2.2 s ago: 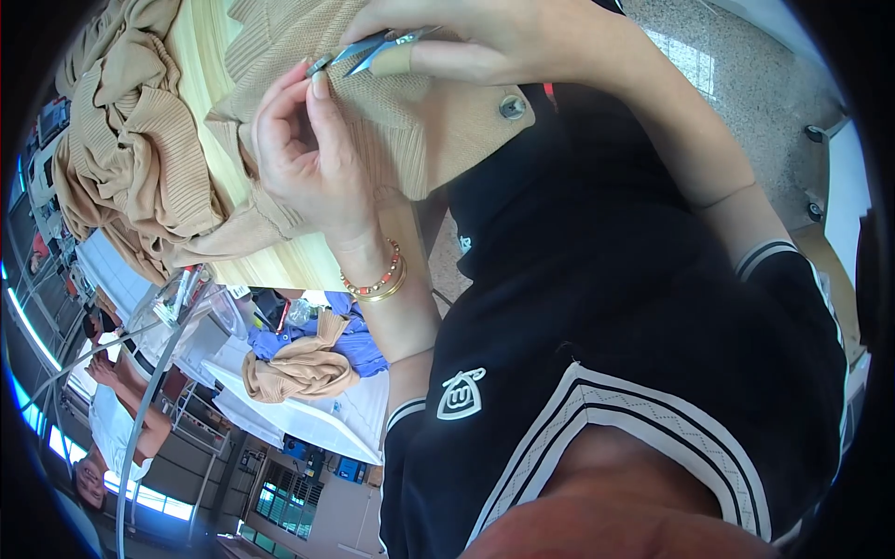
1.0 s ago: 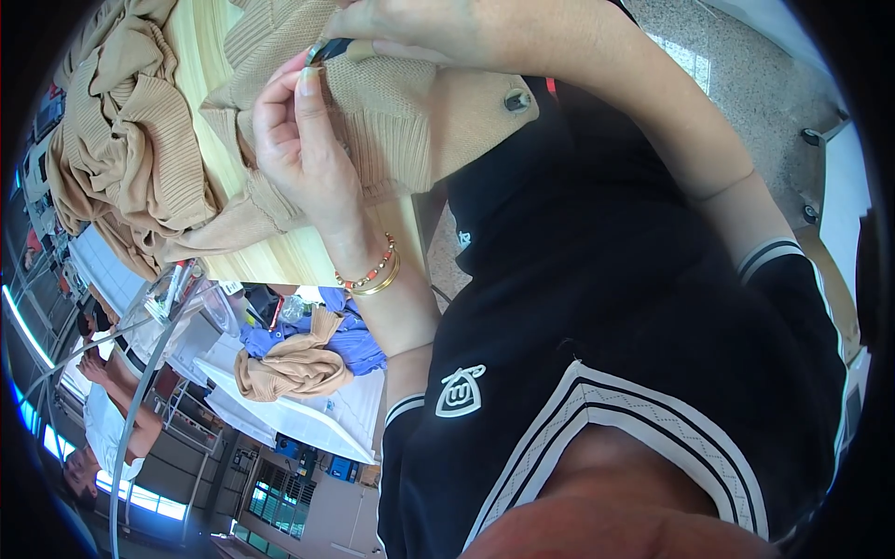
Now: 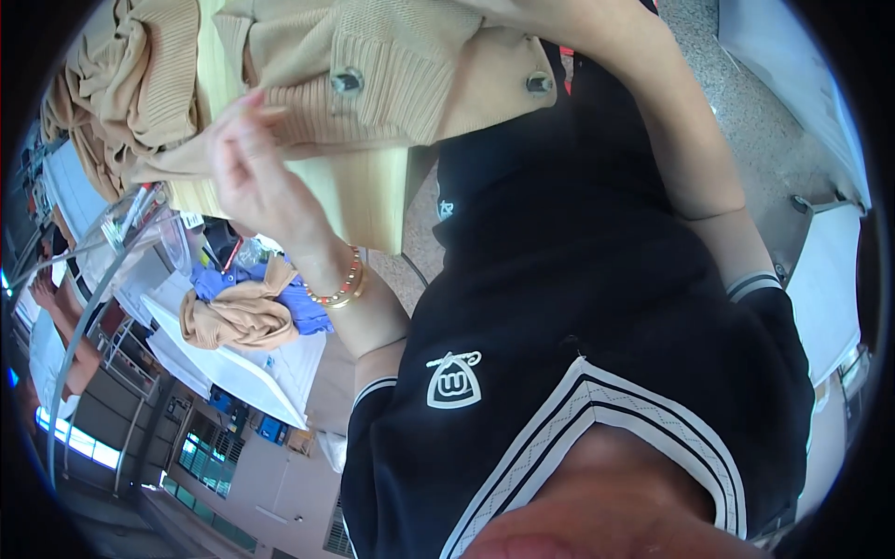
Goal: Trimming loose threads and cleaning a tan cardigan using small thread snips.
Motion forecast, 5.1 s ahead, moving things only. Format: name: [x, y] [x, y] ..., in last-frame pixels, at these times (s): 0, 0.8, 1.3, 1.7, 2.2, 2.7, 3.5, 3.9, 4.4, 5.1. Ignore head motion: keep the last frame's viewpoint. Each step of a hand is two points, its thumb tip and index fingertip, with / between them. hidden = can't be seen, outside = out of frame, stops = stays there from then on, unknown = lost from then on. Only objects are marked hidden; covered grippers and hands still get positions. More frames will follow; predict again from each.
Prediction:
small metal thread snips: [385, 15] [394, 72] [398, 67] [403, 68] [403, 46] [393, 59] [406, 58] [390, 56] [390, 61] [386, 66]
tan knit cardigan: [385, 70] [317, 64] [313, 55] [314, 50] [318, 46] [317, 45] [328, 38] stops
left hand: [253, 105]/[272, 100] [326, 103]/[328, 94] [321, 106]/[319, 85] [325, 102]/[313, 73] [346, 91]/[337, 69] [355, 90]/[351, 86] [338, 76]/[338, 68] [344, 79]/[339, 71] [341, 82]/[336, 75] [336, 92]/[322, 80]
right hand: outside [414, 87]/[366, 54] [407, 76]/[368, 47] [419, 67]/[369, 43] [412, 48]/[390, 35] [424, 53]/[391, 36] [435, 67]/[400, 28] [433, 64]/[399, 29] [434, 66]/[408, 38] [426, 76]/[419, 53]

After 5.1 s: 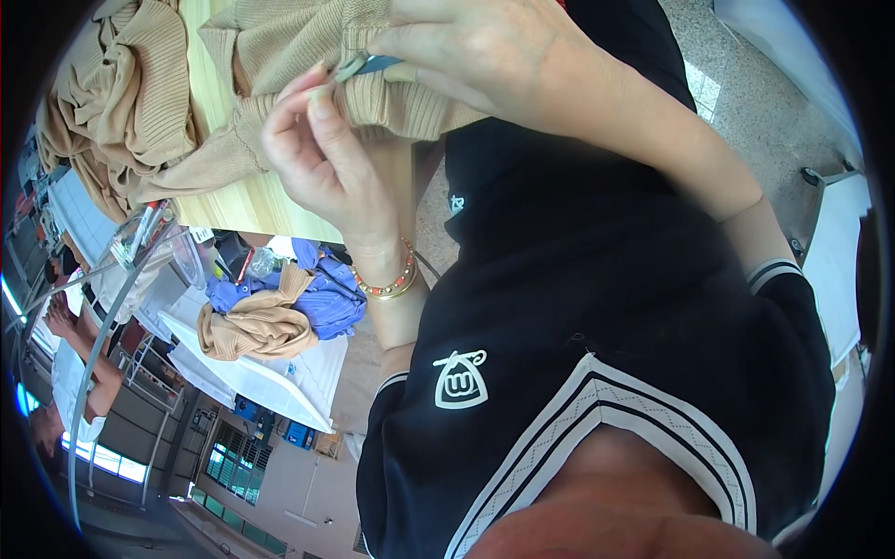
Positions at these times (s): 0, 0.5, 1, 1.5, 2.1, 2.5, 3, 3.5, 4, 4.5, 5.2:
small metal thread snips: [375, 64] outside [531, 17] [522, 63] outside [389, 23] [270, 99] [267, 103] [265, 103] [400, 32] hidden
tan knit cardigan: [308, 42] [398, 36] [338, 108] [349, 117] [325, 100] [325, 85] [319, 99] [331, 102] [336, 100] [318, 142] [341, 113]
left hand: [327, 96]/[313, 86] [315, 137]/[281, 107] [200, 236]/[181, 230] [215, 235]/[195, 215] [210, 225]/[186, 207] [222, 186]/[188, 153] [231, 151]/[182, 126] [233, 145]/[191, 116] [217, 168]/[191, 143] [280, 202]/[253, 205] [281, 177]/[277, 172]
right hand: [417, 70]/[407, 47] outside [512, 26]/outside [503, 78]/[498, 44] outside [412, 32]/[338, 3] [302, 64]/[229, 99] [311, 81]/[246, 84] [305, 72]/[251, 81] [346, 57]/[283, 43] [417, 72]/[362, 33]

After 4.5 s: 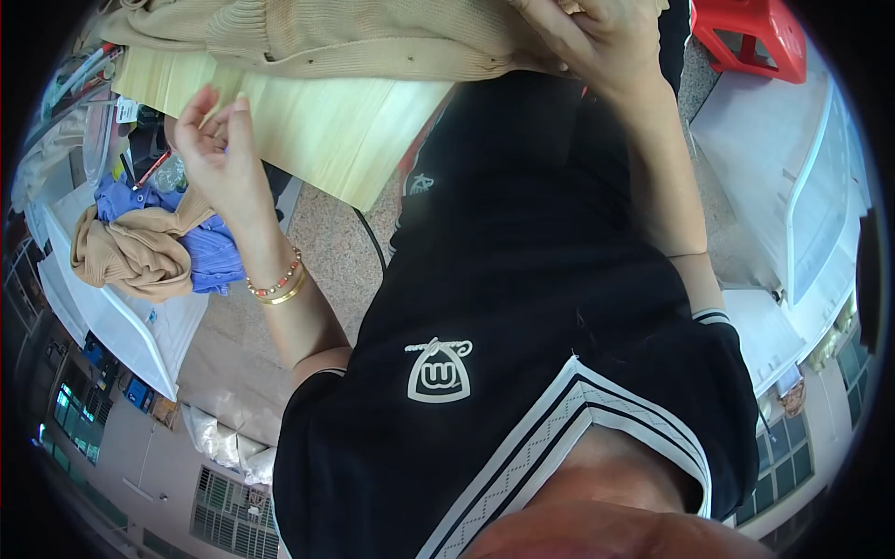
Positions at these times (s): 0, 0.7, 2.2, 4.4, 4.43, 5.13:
small metal thread snips: [571, 8] hidden outside [668, 86] [666, 84] [683, 139]
tan knit cardigan: [392, 35] [403, 31] outside outside outside outside
left hand: [242, 99]/[209, 90] [265, 69]/[258, 65] [306, 42]/outside outside outside unknown
right hand: outside [528, 43]/outside outside [646, 81]/[633, 63] [643, 81]/[630, 63] [667, 128]/[632, 114]

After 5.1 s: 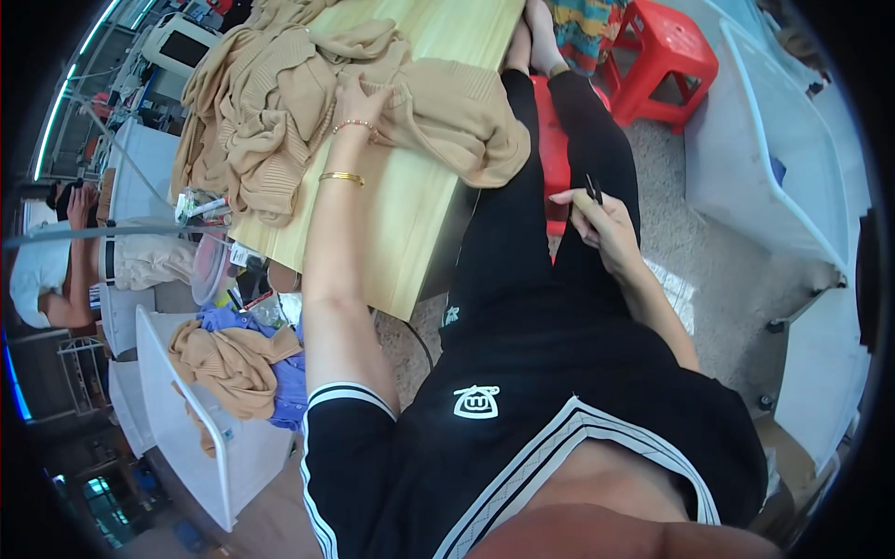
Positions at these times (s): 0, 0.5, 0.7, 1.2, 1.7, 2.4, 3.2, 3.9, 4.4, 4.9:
small metal thread snips: [594, 193] [647, 218] [639, 212] [616, 197] [599, 189] [592, 172] [537, 150] [545, 159] [510, 144] [487, 149]
tan knit cardigan: [273, 119] [291, 92] [302, 100] [306, 114] [319, 118] [320, 58] [347, 155] [352, 141] [368, 139] [353, 146]
left hand: [390, 88]/[358, 72] [311, 97]/[300, 92] [319, 76]/[308, 79] [250, 114]/[234, 111] [234, 89]/[218, 87] outside [318, 171]/[317, 165] [366, 144]/[367, 141] [451, 143]/[454, 136] [414, 152]/[422, 135]
right hand: [578, 194]/[555, 200] [630, 215]/[604, 219] [621, 208]/[594, 215] [597, 197]/[574, 208] [583, 189]/[563, 201] [576, 172]/[554, 185] [522, 157]/[500, 164] [530, 160]/[507, 173] [480, 163]/[465, 135] [455, 168]/[450, 153]

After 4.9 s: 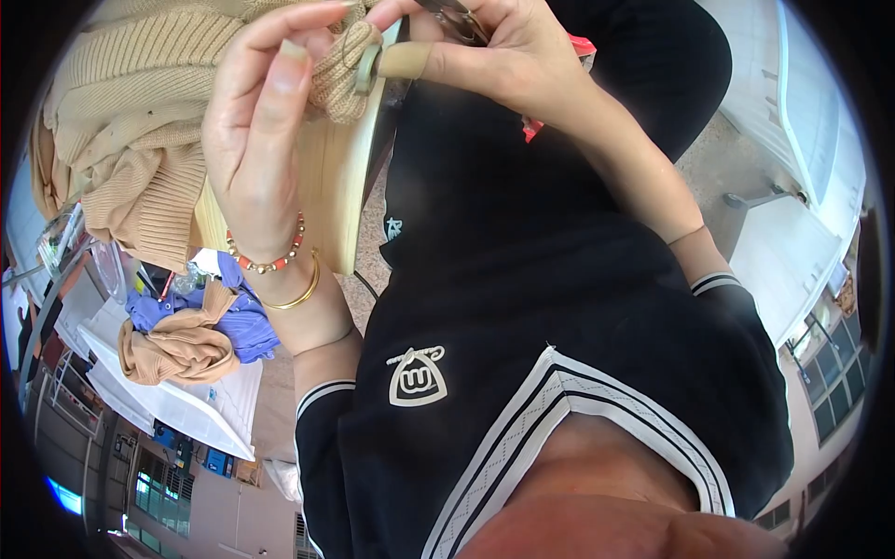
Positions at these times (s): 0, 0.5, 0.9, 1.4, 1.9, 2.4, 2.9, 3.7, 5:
small metal thread snips: [456, 20] [442, 15] [455, 59] [449, 54] [433, 62] [419, 41] [414, 64] [455, 6] hidden
tan knit cardigan: [161, 98] [150, 110] [153, 134] [160, 134] [166, 129] [165, 126] [165, 117] [145, 165] [183, 66]
left hand: [285, 54]/[300, 9] [325, 75]/[308, 23] [343, 90]/[350, 40] [344, 83]/[368, 43] [347, 77]/[340, 64] [346, 76]/[339, 62] [343, 76]/[332, 60] [288, 49]/[288, 20] [421, 100]/[407, 28]
right hand: [384, 65]/[367, 31] [381, 90]/[381, 51] [399, 92]/[381, 49] [425, 94]/[386, 56] [413, 121]/[383, 71] [434, 60]/[387, 0] [435, 62]/[383, 8] [393, 85]/outside outside

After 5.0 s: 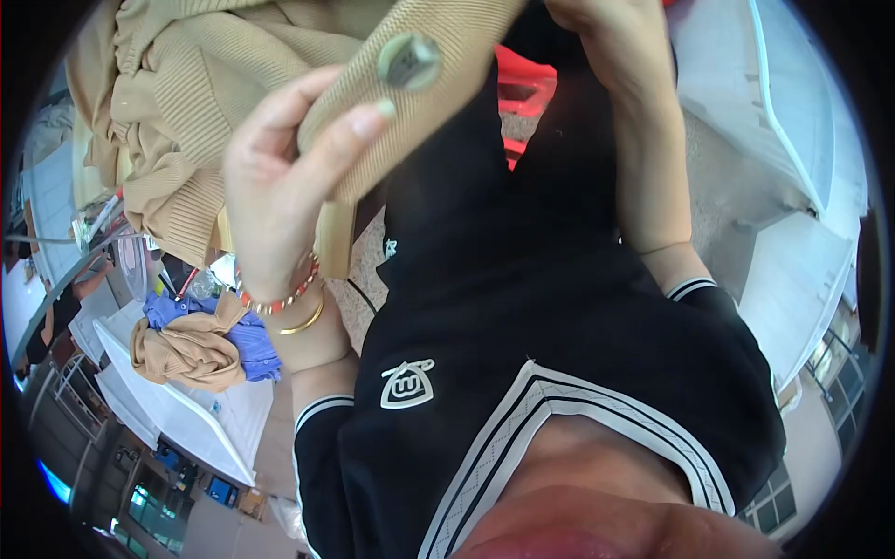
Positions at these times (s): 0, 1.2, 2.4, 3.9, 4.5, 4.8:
small metal thread snips: hidden [412, 78] [405, 59] hidden [454, 59] [410, 64]
tan knit cardigan: [224, 91] [268, 54] [271, 35] [247, 84] [255, 53] [235, 59]
left hand: [363, 113]/[358, 69] [354, 92]/[338, 73] [349, 71]/[345, 62] [377, 104]/[358, 75] [335, 93]/[321, 36] [321, 98]/[310, 64]
right hand: outside [417, 67]/[397, 45] [435, 75]/[431, 40] [454, 3]/[449, 13] [438, 64]/[406, 11] [413, 65]/[370, 47]

